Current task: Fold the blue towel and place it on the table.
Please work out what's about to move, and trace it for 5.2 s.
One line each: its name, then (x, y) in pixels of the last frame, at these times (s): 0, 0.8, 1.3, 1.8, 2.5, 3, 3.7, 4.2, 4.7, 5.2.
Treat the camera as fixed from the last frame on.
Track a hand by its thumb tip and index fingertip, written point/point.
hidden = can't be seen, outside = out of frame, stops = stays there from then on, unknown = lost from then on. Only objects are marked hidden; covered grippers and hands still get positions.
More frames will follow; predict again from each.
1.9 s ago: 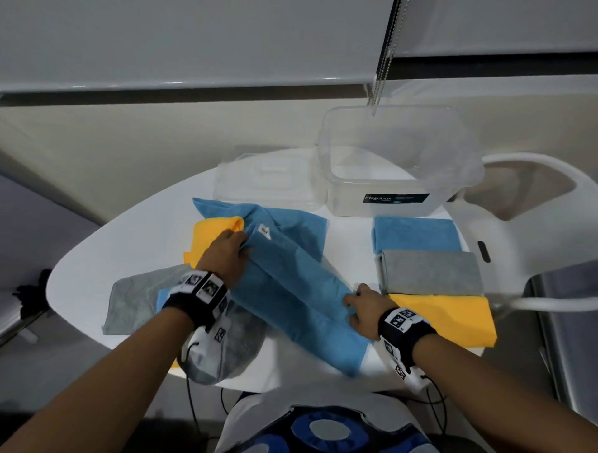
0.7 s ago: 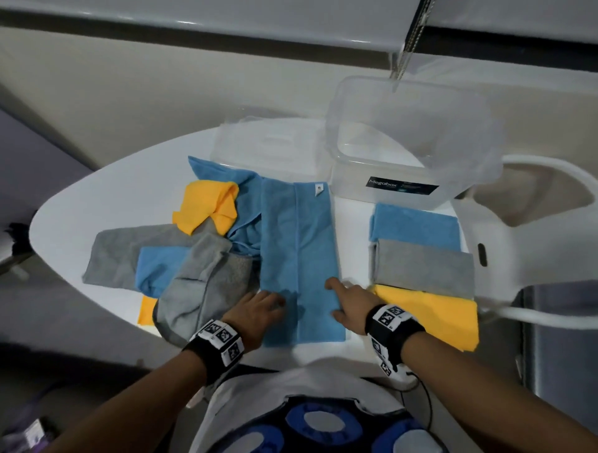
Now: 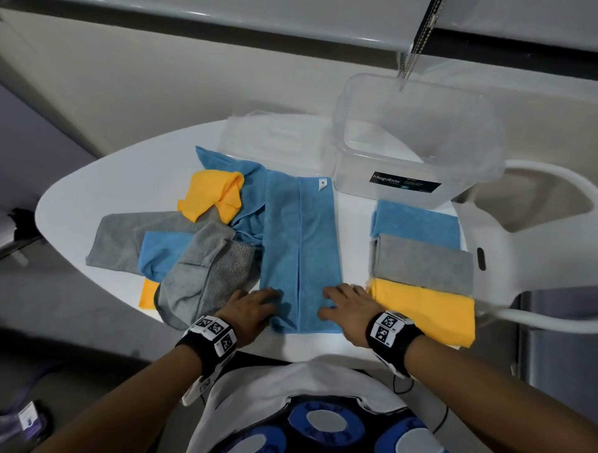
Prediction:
blue towel: (301, 255) (303, 261) (302, 261) (302, 259) (303, 258) (303, 257) (307, 266) stops
left hand: (270, 320)/(281, 309) (261, 290)/(266, 278) (264, 289)/(275, 277) (269, 284)/(277, 269) (275, 296)/(283, 274) (284, 322)/(284, 282) (272, 311)/(274, 298) (283, 268)/(276, 260) (277, 275)/(275, 253) (287, 309)/(297, 263)
right hand: (351, 322)/(322, 314) (335, 287)/(333, 282) (333, 293)/(327, 280) (331, 284)/(329, 269) (326, 310)/(302, 292) (320, 335)/(307, 289) (331, 317)/(322, 304) (344, 277)/(340, 268) (332, 304)/(320, 276) (338, 300)/(316, 273)

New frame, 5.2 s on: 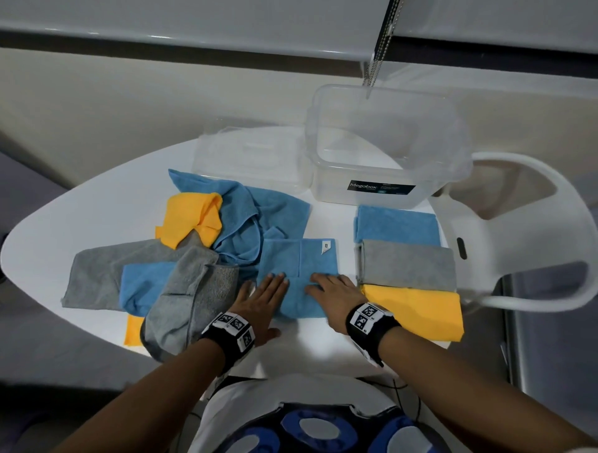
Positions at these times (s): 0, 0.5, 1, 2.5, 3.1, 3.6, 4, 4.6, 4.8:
blue towel: (297, 277) (301, 299) (301, 283) (305, 276) (300, 277) (299, 278) (296, 282) (325, 237) (363, 223)
left hand: (280, 327)/(285, 279) (262, 355)/(287, 306) (275, 286)/(275, 267) (298, 291)/(292, 263) (288, 279)/(294, 254) (287, 282)/(289, 256) (281, 286)/(283, 261) (303, 236)/(294, 226) (338, 219)/(325, 206)
right hand: (330, 311)/(305, 286) (329, 316)/(324, 308) (333, 280)/(329, 264) (304, 297)/(313, 260) (310, 291)/(311, 261) (310, 292)/(316, 264) (310, 300)/(318, 270) (348, 255)/(347, 227) (385, 230)/(399, 209)

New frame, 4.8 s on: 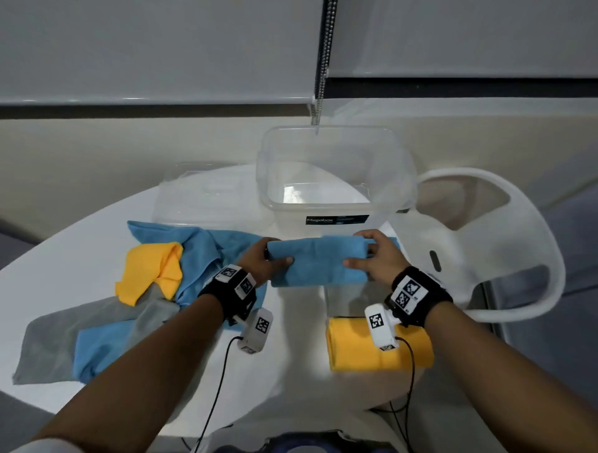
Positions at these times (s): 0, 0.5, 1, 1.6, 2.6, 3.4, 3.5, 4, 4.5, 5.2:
blue towel: (319, 261) (384, 242) (383, 239) (381, 244) (328, 271) stops
blue towel: (198, 276) (198, 276) (198, 276) (198, 276) (198, 276) (204, 285) (203, 285) (190, 275) (191, 232) (166, 287)
blue towel: (215, 245) (215, 245) (215, 245) (215, 245) (215, 245) (214, 248) (212, 247) (168, 213) (180, 259) (190, 240)
left hand: (295, 258)/(284, 245) (335, 241)/(326, 229) (330, 252)/(337, 245) (336, 260)/(339, 240) (188, 292)/(193, 285) (189, 272)/(195, 272) (186, 266)/(191, 268) (134, 201)/(138, 180) (132, 244)/(138, 235) (149, 221)/(139, 220)
right hand: (342, 264)/(354, 241) (406, 245)/(415, 233) (398, 255)/(394, 246) (396, 264)/(385, 248) (252, 309)/(253, 302) (220, 299)/(217, 288) (221, 293)/(218, 292) (222, 263)/(224, 241) (216, 228)/(204, 226) (197, 249)/(189, 238)

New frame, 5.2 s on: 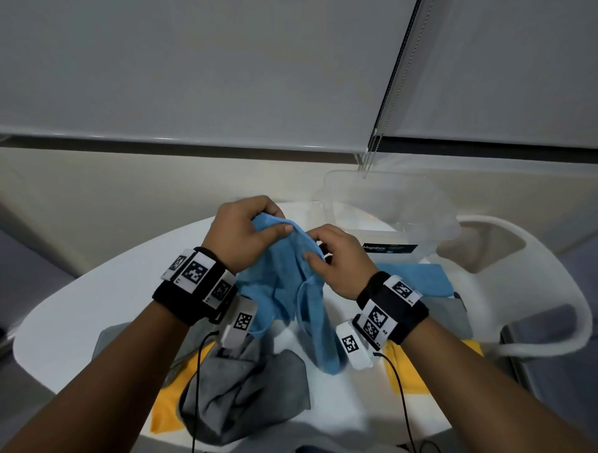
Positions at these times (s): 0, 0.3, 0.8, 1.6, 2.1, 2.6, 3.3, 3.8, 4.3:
blue towel: (290, 280) (296, 253) (281, 257) (308, 312) (298, 328) (293, 329) (296, 316) (297, 314) (298, 322)
left hand: (290, 223)/(281, 222) (268, 183)/(261, 181) (186, 186)/(194, 180) (210, 201)/(218, 206) (255, 312)/(259, 311) (225, 396)/(234, 379) (257, 383)/(255, 355) (261, 355)/(250, 354) (226, 372)/(237, 361)
right hand: (308, 253)/(302, 243) (356, 246)/(352, 248) (382, 248)/(387, 248) (402, 226)/(397, 233) (358, 334)/(353, 336) (358, 441)/(347, 399) (358, 367)/(359, 364) (364, 363)/(353, 353) (374, 384)/(373, 388)

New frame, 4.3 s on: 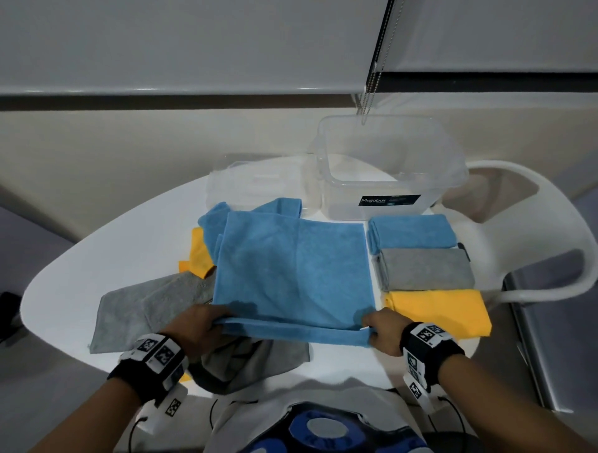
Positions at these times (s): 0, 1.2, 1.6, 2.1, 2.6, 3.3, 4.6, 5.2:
blue towel: (294, 278) (287, 236) (294, 288) (292, 295) (290, 288) (291, 276) (290, 297) (289, 294)
left hand: (225, 329)/(235, 318) (134, 188)/(145, 191) (207, 206)/(208, 200) (229, 362)/(239, 340) (215, 322)/(220, 322) (230, 297)/(232, 298) (217, 297)/(213, 305) (216, 283)/(213, 285)
right hand: (372, 334)/(371, 337) (424, 196)/(426, 192) (375, 212)/(378, 206) (352, 358)/(343, 338) (357, 342)/(352, 336) (353, 312)/(358, 304) (362, 318)/(359, 317) (363, 315)/(364, 315)

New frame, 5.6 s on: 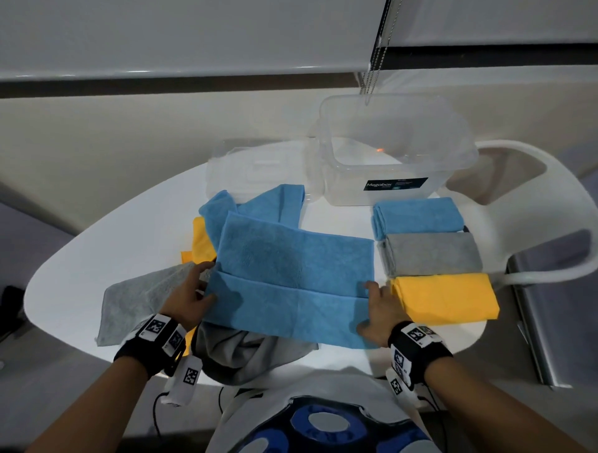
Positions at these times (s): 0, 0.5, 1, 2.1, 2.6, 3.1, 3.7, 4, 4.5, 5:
blue towel: (293, 283) (293, 283) (292, 286) (294, 289) (295, 287) (295, 287) (293, 300) stops
left hand: (216, 295)/(215, 265) (206, 313)/(211, 283) (200, 323)/(206, 297) (213, 330)/(207, 314) (230, 246)/(231, 241) (239, 223)/(246, 213) (214, 270)/(223, 264) (210, 288)/(226, 283) (225, 301)/(213, 273) (208, 321)/(203, 290)
right hand: (357, 324)/(365, 286) (356, 353)/(352, 319) (364, 309)/(362, 305) (372, 355)/(368, 303) (352, 275)/(357, 258) (360, 260)/(356, 237) (374, 281)/(364, 284) (371, 300)/(359, 300) (358, 337)/(361, 310) (368, 346)/(367, 315)

